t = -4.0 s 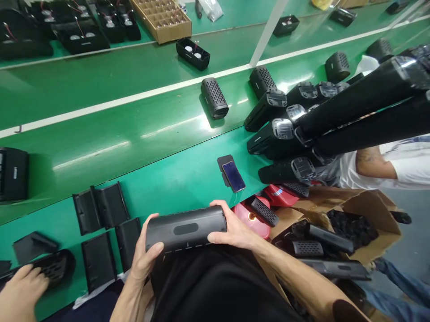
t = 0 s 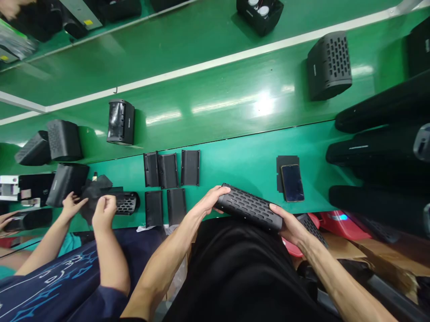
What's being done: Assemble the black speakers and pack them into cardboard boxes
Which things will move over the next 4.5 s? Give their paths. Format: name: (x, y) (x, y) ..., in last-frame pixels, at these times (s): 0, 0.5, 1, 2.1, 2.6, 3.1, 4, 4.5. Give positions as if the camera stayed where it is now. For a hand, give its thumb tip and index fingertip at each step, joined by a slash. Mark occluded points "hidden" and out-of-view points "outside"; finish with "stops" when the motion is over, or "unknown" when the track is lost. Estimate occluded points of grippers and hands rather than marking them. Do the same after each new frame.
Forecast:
black perforated speaker: (249, 208) (249, 208) (251, 211) (311, 284) (301, 301) (293, 317) outside outside
black perforated speaker: (312, 230) (312, 230) (312, 230) (312, 230) (312, 230) (319, 245) outside outside
left hand: (228, 190)/(228, 192) (226, 192)/(227, 187) (224, 196)/(227, 180) (262, 211)/(269, 196) (302, 232)/(316, 221) (323, 252)/(315, 238) outside/(346, 308) outside/(346, 308)
right hand: (268, 206)/(264, 208) (270, 208)/(266, 204) (275, 218)/(274, 200) (335, 314)/(320, 301) unknown

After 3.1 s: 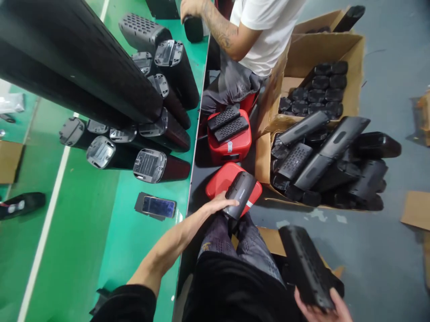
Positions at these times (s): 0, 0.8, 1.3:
black perforated speaker: (306, 267) (311, 204) (304, 221)
black perforated speaker: (239, 195) (280, 280) (257, 299)
left hand: (238, 202)/(235, 194) outside/(250, 249) outside/(231, 270)
right hand: (329, 282)/(318, 272) (353, 246)/(319, 219) (352, 279)/(302, 238)

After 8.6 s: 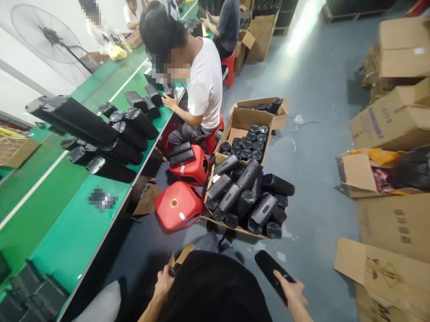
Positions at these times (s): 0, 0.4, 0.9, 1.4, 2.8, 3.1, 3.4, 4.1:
black perforated speaker: hidden (266, 260) (218, 242) (205, 269) (206, 258) stops
black perforated speaker: (172, 271) (177, 262) (196, 219) (219, 232) stops
left hand: (177, 270)/(173, 268) (177, 262)/(170, 259) (194, 228)/(190, 216) (211, 234)/(208, 226) (208, 236)/(205, 231) stops

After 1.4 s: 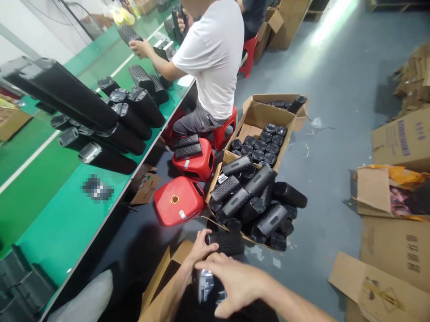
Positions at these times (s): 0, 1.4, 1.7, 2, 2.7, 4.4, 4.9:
black perforated speaker: (210, 291) (211, 277) (211, 277) (211, 277) (211, 277) (252, 171) (240, 167)
black perforated speaker: (225, 242) (221, 241) (221, 242) (221, 243) (221, 241) hidden (227, 229)
right hand: (217, 270)/(209, 244) (233, 220)/(227, 203) (233, 221)/(227, 204) (228, 217)/(223, 200) (223, 214)/(216, 199) (262, 166)/(266, 159) unknown

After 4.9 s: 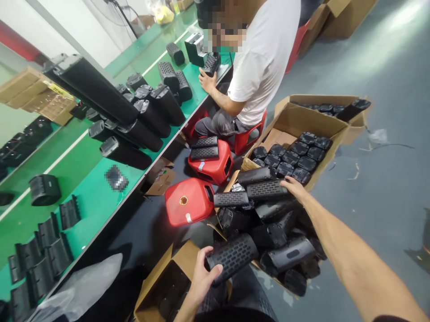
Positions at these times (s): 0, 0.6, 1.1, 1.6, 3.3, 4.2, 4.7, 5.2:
black perforated speaker: (260, 183) (247, 176) (250, 173) (248, 174) (258, 173) (259, 174) (282, 236) (252, 252)
black perforated speaker: (231, 257) (220, 201) (213, 196) (219, 196) (240, 189) (238, 190) (245, 187) (253, 184)
black perforated speaker: (277, 209) (277, 209) (277, 209) (277, 209) (305, 230) (307, 225) stops
left hand: (217, 265)/(210, 249) (207, 193)/(210, 193) (202, 192)/(207, 191) (207, 191)/(212, 189) (234, 175)/(238, 176) (230, 177)/(232, 179) unknown

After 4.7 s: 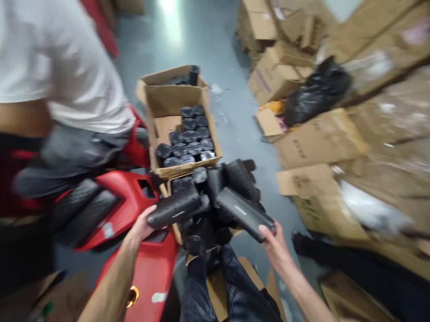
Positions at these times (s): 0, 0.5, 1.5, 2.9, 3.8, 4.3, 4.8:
black perforated speaker: (245, 214) (242, 251) (266, 237) (251, 256) (245, 234) (250, 233) hidden
black perforated speaker: (187, 206) (189, 195) (176, 238) (217, 320) (215, 269) (221, 261) hidden
black perforated speaker: (189, 208) (189, 208) (189, 208) (189, 208) (189, 208) (189, 208) (159, 216)
right hand: (263, 225)/(270, 218) (260, 266)/(263, 263) (283, 252)/(286, 232) (247, 260)/(258, 243) (243, 232)/(249, 221) (238, 254)/(235, 243) (172, 227)/(160, 220)

